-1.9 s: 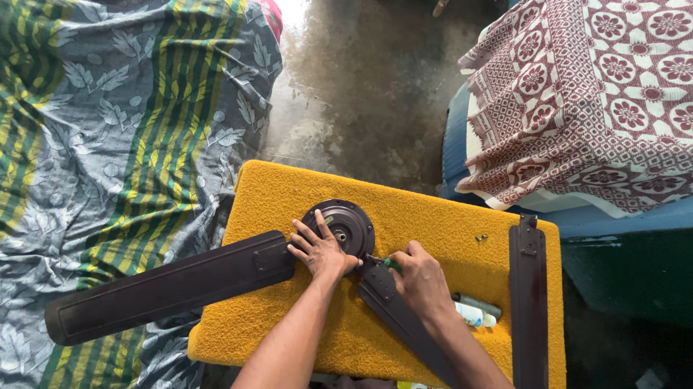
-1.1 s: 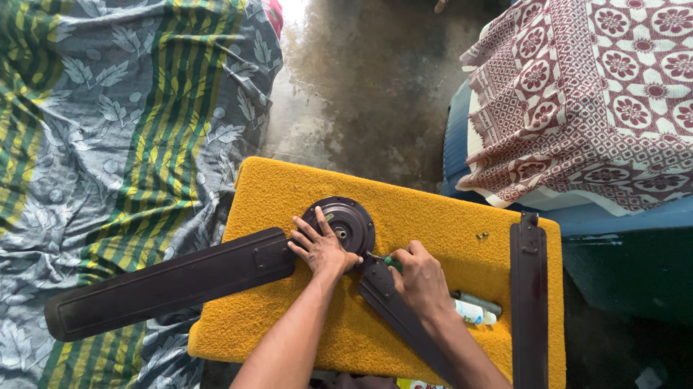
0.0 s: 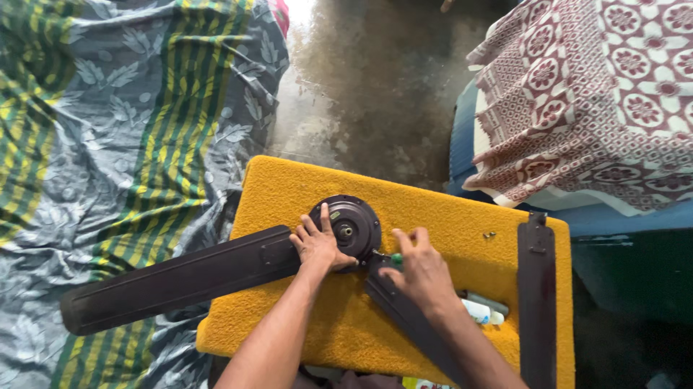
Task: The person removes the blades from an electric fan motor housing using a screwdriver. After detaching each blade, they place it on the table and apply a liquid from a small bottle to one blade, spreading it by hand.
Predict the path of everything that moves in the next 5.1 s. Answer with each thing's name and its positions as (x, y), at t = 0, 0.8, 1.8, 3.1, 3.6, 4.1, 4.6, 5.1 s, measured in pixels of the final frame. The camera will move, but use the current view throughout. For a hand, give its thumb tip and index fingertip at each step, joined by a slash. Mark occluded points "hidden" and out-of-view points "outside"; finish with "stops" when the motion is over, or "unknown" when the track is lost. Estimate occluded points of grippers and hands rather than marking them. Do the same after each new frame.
green-handled screwdriver: (395, 258) (388, 276) (386, 276) (378, 278) (382, 277) (426, 254) (418, 258) (418, 258)
left hand: (353, 262)/(317, 201) (352, 269)/(318, 203) (352, 270)/(317, 205) (350, 269)/(317, 205) (351, 269)/(317, 204) (371, 272)/(364, 261) (365, 268)/(361, 267) (367, 268)/(355, 265)
right hand: (384, 260)/(395, 243) (388, 274)/(399, 274) (389, 272)/(400, 275) (366, 282)/(385, 271) (376, 281)/(392, 288) (435, 264)/(438, 252) (394, 254)/(397, 247) (374, 254)/(371, 252)

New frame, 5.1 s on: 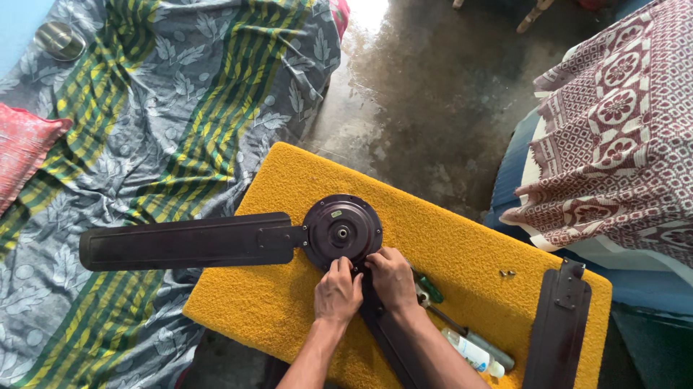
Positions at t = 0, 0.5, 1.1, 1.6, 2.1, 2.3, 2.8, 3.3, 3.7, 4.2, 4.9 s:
dark fan blade: (397, 344) (397, 344) (397, 344) (397, 344) (397, 344) (397, 344) (397, 344) (397, 344) (397, 344) (495, 383) outside
small metal screw: (367, 258) (367, 264) (368, 264) (367, 264) (374, 263) (396, 270) (503, 290) (534, 287) (524, 282) (524, 282) hidden
small metal screw: (354, 267) (355, 267) (356, 268) (356, 266) (357, 269) (371, 271) (485, 289) (518, 281) hidden hidden hidden
left hand: (361, 274)/(349, 269) (362, 271)/(352, 270) (363, 273)/(352, 268) (363, 271)/(353, 271) (361, 271)/(355, 271) (372, 273)/(370, 268) (486, 290)/(480, 283) (519, 283)/(513, 275) (481, 302)/(477, 294) (407, 314)/(398, 315) (471, 332)/(466, 324)
right hand: (369, 262)/(367, 259) (367, 264)/(373, 262) (368, 263)/(375, 261) (367, 264)/(377, 260) (376, 264)/(381, 259) (399, 267)/(398, 259) (502, 292)/(504, 284) (533, 290)/(538, 284) (484, 322)/(493, 312) (408, 366)/(436, 311) (551, 345)/(549, 340)

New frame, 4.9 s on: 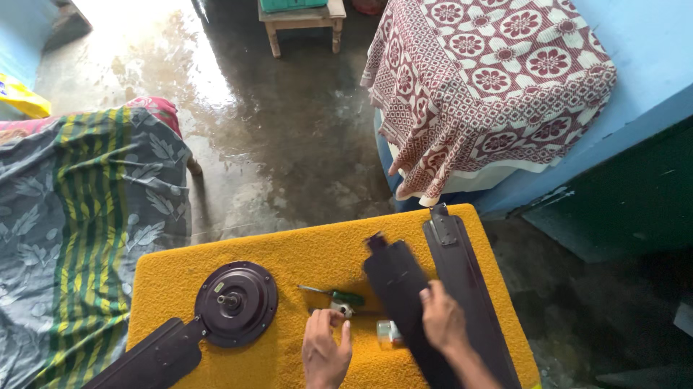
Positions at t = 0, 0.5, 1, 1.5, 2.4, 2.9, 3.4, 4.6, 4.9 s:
round dark fan motor housing: (236, 304) (236, 304) (236, 304) (236, 304) (257, 308) (257, 310) (258, 348) (203, 367) (208, 365)
dark fan blade: (428, 340) (477, 308) (466, 303) (467, 285) stops
dark fan blade: (125, 376) (125, 376) (125, 376) outside (101, 370) (121, 334) (144, 278) (292, 240) (292, 240)
left hand: (346, 323)/(339, 319) (331, 324)/(325, 319) (304, 325)/(297, 320) (199, 359)/(153, 338) (190, 354)/(181, 359) (212, 328)/(222, 326) (210, 335)/(207, 335) (240, 376)/(204, 319) (225, 342)/(186, 339)
right hand: (427, 289)/(431, 285) (478, 254)/(487, 251) (465, 270)/(485, 260) (304, 309)/(310, 290) (283, 286)/(275, 270) (253, 277)/(262, 259) (261, 332)/(270, 302) (340, 301)/(344, 288) (342, 296)/(343, 290)

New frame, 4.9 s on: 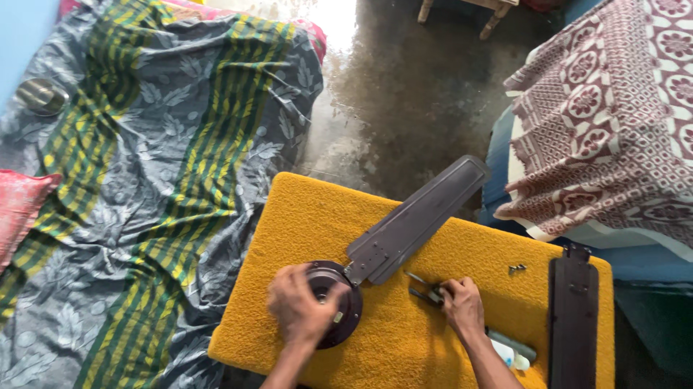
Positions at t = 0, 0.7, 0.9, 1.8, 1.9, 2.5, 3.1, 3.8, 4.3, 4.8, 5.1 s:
round dark fan motor housing: (322, 304) (321, 296) (319, 294) (315, 286) stops
dark fan blade: (417, 220) (417, 220) (432, 232) (436, 237) stops
green-handled screwdriver: (435, 289) (438, 287) (441, 294) (381, 289) (376, 287) (371, 285) (369, 279) (370, 264) (369, 264) (365, 261) (361, 261)
left hand: (345, 290)/(305, 270) (295, 260)/(288, 271) (300, 256)/(293, 264) (346, 288)/(339, 270) (344, 285)/(338, 271) (339, 281)/(337, 273) stops
right hand: (443, 290)/(445, 285) (439, 293)/(445, 284) (446, 301)/(448, 293) (380, 296)/(378, 284) (373, 289)/(375, 285) (366, 286)/(386, 292) (372, 284)/(375, 274) (367, 263)/(375, 258) (363, 262)/(374, 260) (354, 269)/(379, 258) (350, 267)/(372, 244)

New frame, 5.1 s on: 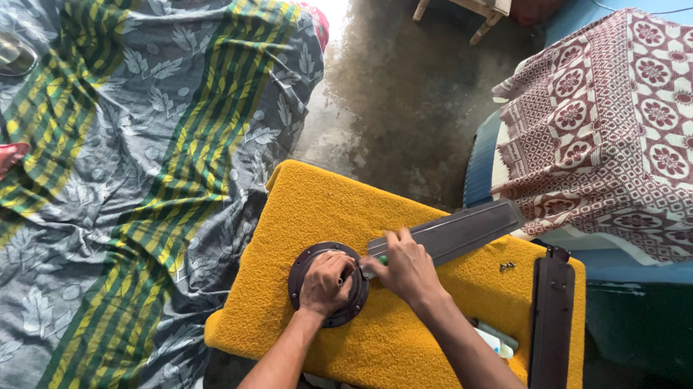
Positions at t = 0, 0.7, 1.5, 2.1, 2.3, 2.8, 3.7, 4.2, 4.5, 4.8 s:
green-handled screwdriver: (382, 259) (383, 265) (416, 289) (410, 325) stops
small metal screw: hidden hidden hidden hidden (373, 287) (369, 282) (367, 284) (363, 283) (391, 282) (425, 286)
small metal screw: hidden hidden hidden (363, 267) (364, 266) (362, 265) (363, 263) (365, 258) (377, 261) (428, 286)
left hand: (353, 275)/(353, 268) (361, 286)/(354, 268) (357, 265)/(362, 262) (359, 269)/(355, 265) (362, 275)/(360, 260) (360, 273)/(354, 268) (366, 260)/(356, 260) (369, 258)/(361, 258) (377, 261)/(376, 258) (426, 293)/(431, 287)
right hand: (369, 264)/(390, 243) (379, 254)/(389, 264) (429, 296)/(430, 287) (373, 292)/(381, 288) (368, 286)/(375, 286) (364, 283)/(371, 282) (365, 286)/(367, 276) (366, 287)/(365, 278) (394, 285)/(390, 276) (429, 287)/(416, 286)

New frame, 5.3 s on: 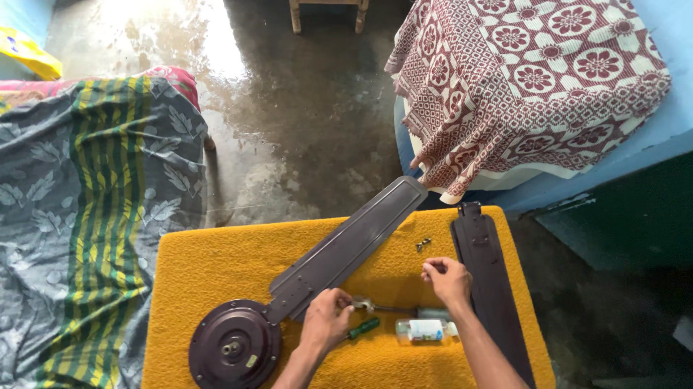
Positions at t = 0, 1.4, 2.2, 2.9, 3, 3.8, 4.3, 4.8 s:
round dark fan motor housing: (235, 346) (235, 346) (235, 346) (235, 346) (235, 346) (242, 344) (215, 317) (206, 297)
dark fan blade: (349, 247) (353, 240) (490, 308) (500, 304) (500, 302) (457, 299) stops
left hand: (350, 307)/(347, 300) (310, 329)/(302, 323) (361, 325)/(354, 318) (320, 338)/(314, 329) (299, 340)/(293, 333) (220, 340)/(202, 341) (192, 311)/(176, 306) (183, 290)/(167, 285)
right hand: (425, 265)/(426, 263) (338, 285)/(292, 251) (450, 287)/(482, 242) (466, 285)/(512, 259) (460, 279)/(500, 252) (265, 318)/(279, 307) (245, 294)/(257, 287) (240, 280)/(252, 271)

